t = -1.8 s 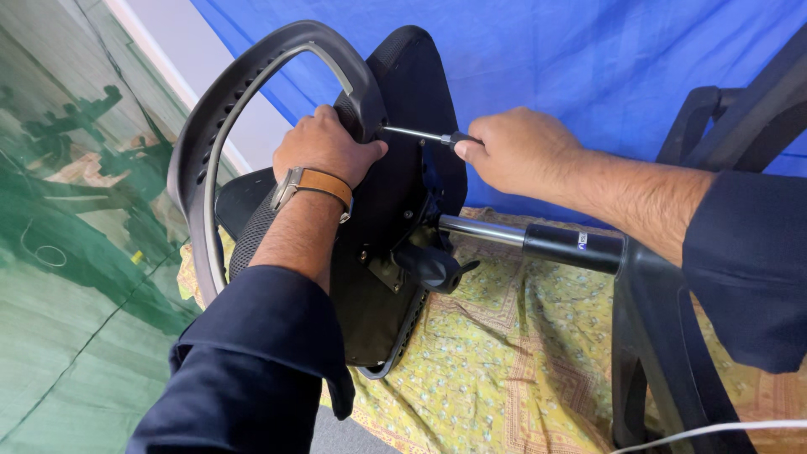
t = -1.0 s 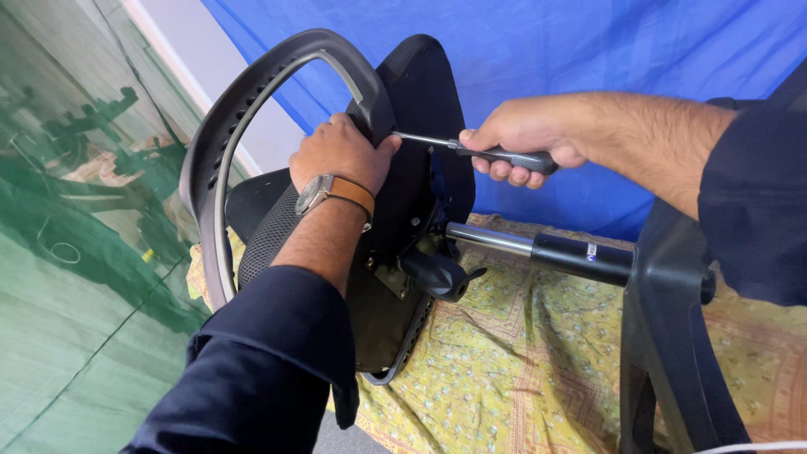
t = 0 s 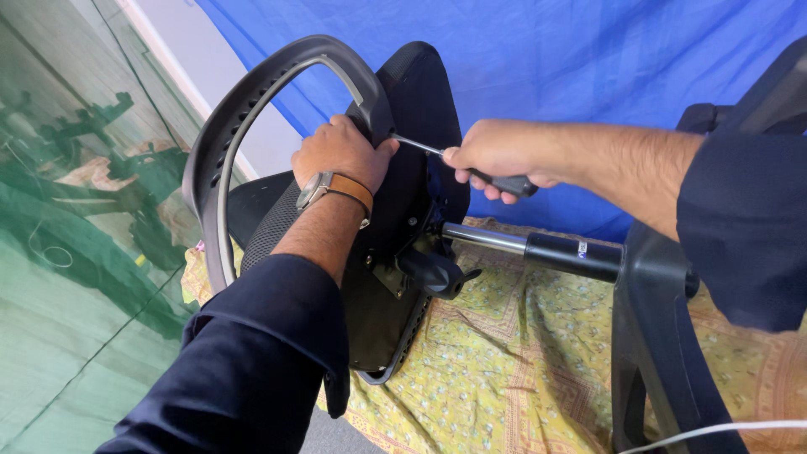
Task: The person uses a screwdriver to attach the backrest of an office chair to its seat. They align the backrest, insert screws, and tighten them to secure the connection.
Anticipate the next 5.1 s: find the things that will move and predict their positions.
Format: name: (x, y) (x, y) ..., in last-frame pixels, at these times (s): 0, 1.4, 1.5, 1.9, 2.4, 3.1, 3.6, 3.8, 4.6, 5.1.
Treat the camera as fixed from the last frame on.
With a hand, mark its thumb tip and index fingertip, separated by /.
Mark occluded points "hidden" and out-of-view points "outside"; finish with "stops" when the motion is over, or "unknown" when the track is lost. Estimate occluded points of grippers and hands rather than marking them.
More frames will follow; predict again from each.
black-handled screwdriver: (462, 163) (460, 144) (458, 146) (485, 177) (533, 284) outside outside outside (197, 303) (251, 293)
black office chair with armrests: (411, 233) (413, 230) (412, 230) (409, 230) (376, 237) stops
left hand: (398, 144)/(343, 136) (399, 153)/(341, 133) (397, 153)/(341, 134) (395, 167)/(336, 112) (456, 361)/(438, 333) (277, 416)/(302, 423) outside (241, 445)/(257, 431) (230, 312)/(243, 308) (267, 316)/(275, 295)
right hand: (445, 153)/(465, 184) (459, 151)/(486, 157) (458, 149)/(480, 159) (483, 178)/(503, 199) (556, 312)/(560, 306) outside outside outside/(259, 442) (230, 332)/(242, 310) (248, 322)/(273, 315)

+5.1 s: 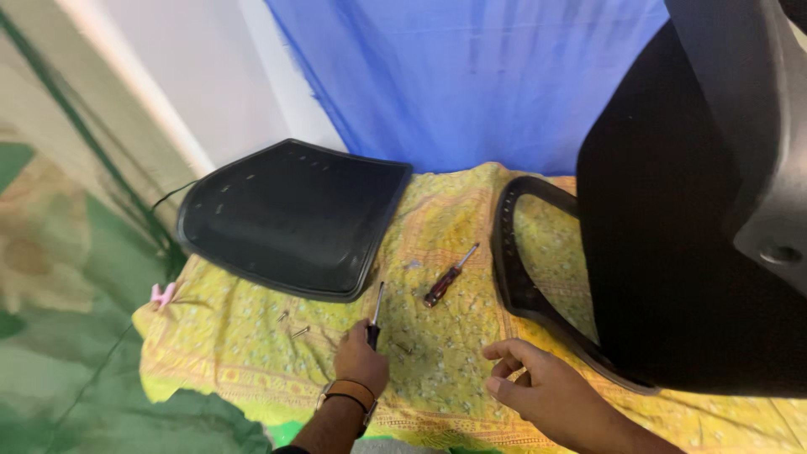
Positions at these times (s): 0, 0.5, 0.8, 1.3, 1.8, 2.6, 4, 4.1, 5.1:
black-handled screwdriver: (373, 330) (374, 321) (374, 318) (493, 288) stops
black office chair with armrests: (700, 227) (700, 227) (700, 227) (700, 227) outside (750, 166) (804, 203) stops
left hand: (373, 353)/(365, 320) (373, 357)/(373, 331) (375, 361)/(371, 322) (437, 345)/(432, 315) (582, 392)/(580, 377) (578, 328)/(552, 331) (534, 293)/(532, 294) stops
right hand: (486, 383)/(484, 357) (534, 356)/(542, 333) (562, 358)/(569, 333) (680, 379)/(675, 361) outside (793, 339)/outside (799, 277)/outside (793, 274)/outside outside

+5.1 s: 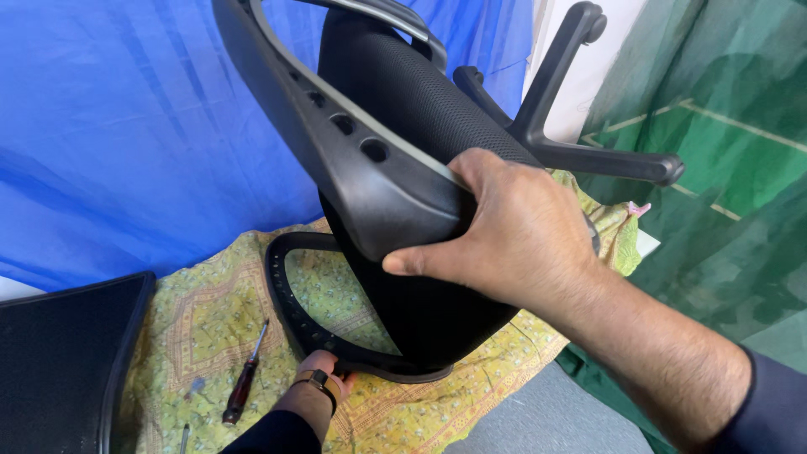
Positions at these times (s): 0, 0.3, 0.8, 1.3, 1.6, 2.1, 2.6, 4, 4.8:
black office chair with armrests: (435, 195) (446, 207) (448, 158) (508, 83) (527, 60) (546, 20) (560, 21) (548, 32) (545, 39)
left hand: (333, 358)/(335, 353) (325, 328)/(328, 328) (292, 304)/(300, 305) (333, 146)/(308, 158) (366, 112)/(315, 131) (333, 24)/(273, 47) outside outside (490, 33)/(409, 22)
right hand: (399, 268)/(460, 186) (431, 180)/(508, 81) (563, 28)/(604, 8) outside outside outside outside outside (666, 62)/(644, 75)

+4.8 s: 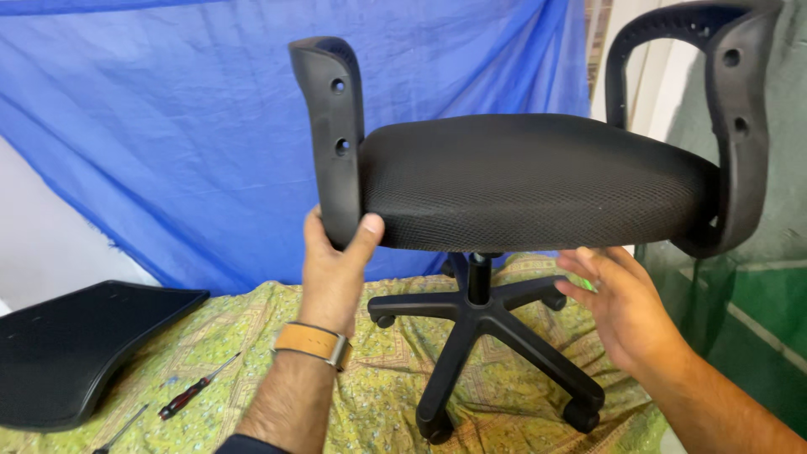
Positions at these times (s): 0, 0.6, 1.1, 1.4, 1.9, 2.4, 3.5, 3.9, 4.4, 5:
black office chair with armrests: (517, 202) (511, 200) (513, 194) (517, 201) (513, 204) (476, 204) (426, 212) (419, 204) (398, 208) (383, 216)
left hand: (372, 219)/(346, 203) (349, 172)/(308, 147) (360, 172)/(319, 143) (329, 118)/(332, 138) (323, 114)/(330, 134) (285, 100)/(295, 127) (250, 130)/(250, 156) (283, 174)/(258, 157) (265, 184)/(231, 162) (240, 186)/(214, 169)
right hand: (585, 244)/(574, 251) (589, 217)/(554, 233) (584, 197)/(533, 194) (600, 192)/(533, 174) (566, 186)/(507, 174) (536, 174)/(467, 173) (509, 193)/(459, 202) (660, 207)/(624, 216) (551, 169)/(552, 147) (541, 184)/(559, 152)

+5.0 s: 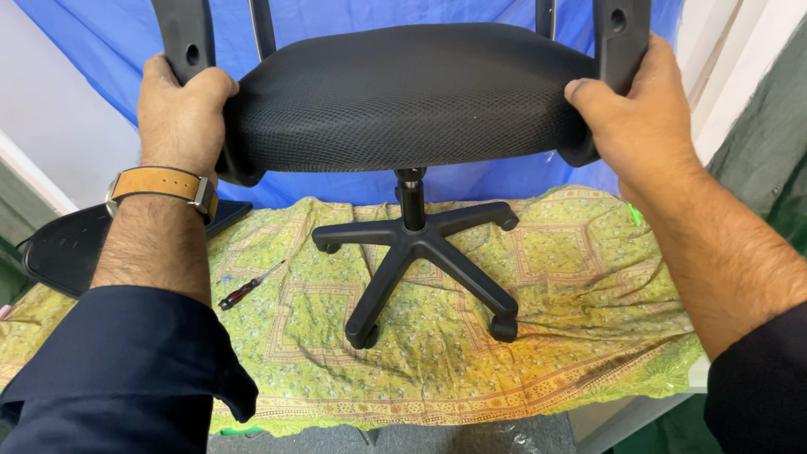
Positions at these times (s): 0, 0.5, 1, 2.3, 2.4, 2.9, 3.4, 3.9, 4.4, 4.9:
black office chair with armrests: (410, 126) (409, 116) (426, 112) (278, 230) stops
long metal screw: hidden hidden (120, 345) (120, 345) hidden hidden hidden hidden hidden (171, 352)
left hand: (228, 78)/(204, 59) (216, 82)/(181, 57) (243, 118)/(175, 95) (79, 376)/(88, 369) (58, 365)/(65, 358) (24, 324)/(27, 327) (77, 327)/(77, 332) (145, 360)/(150, 347) (141, 363)/(155, 353) (170, 340)/(180, 341)
right hand: (577, 86)/(611, 42) (576, 90)/(628, 31) (585, 83)/(608, 59) (85, 352)/(92, 318) (77, 336)/(86, 305) (34, 303)/(36, 284) (122, 316)/(119, 308) (175, 353)/(174, 346) (180, 362)/(181, 360) (256, 330)/(257, 326)

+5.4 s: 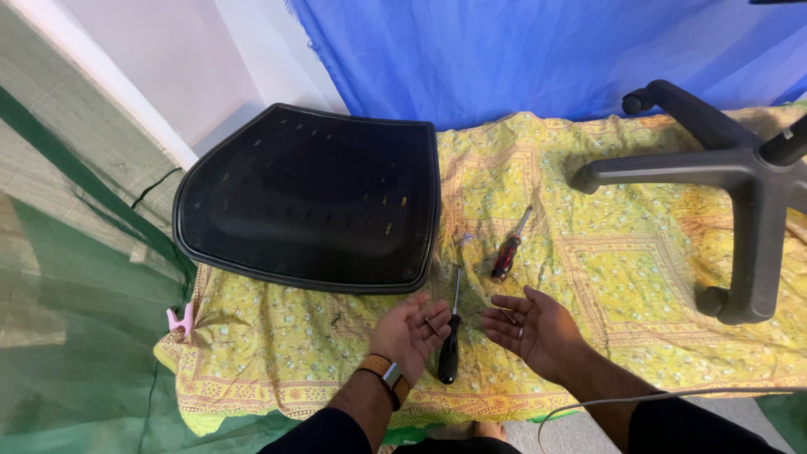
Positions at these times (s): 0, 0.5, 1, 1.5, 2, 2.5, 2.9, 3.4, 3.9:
black mesh backrest: (313, 198) (313, 198) (313, 198) (313, 198) (313, 198) (313, 198) (301, 232) (299, 235) (304, 217)
long metal screw: (431, 327) (484, 321) (508, 321) (528, 321) (530, 331) (506, 360) stops
left hand: (414, 301)/(424, 297) (491, 323)/(462, 293) (522, 334)/(493, 294) (494, 324)/(487, 318) (465, 316)/(461, 318) (409, 333)/(408, 337) (345, 347)/(346, 349) (310, 357)/(311, 362) (303, 307)/(266, 293)
right hand: (529, 289)/(495, 301) (495, 315)/(494, 326) (516, 317)/(514, 328) (530, 329)/(530, 314) (550, 329)/(541, 317) (467, 288)/(468, 292) (412, 247)/(411, 258) (394, 233)/(398, 244) (405, 228)/(397, 221)

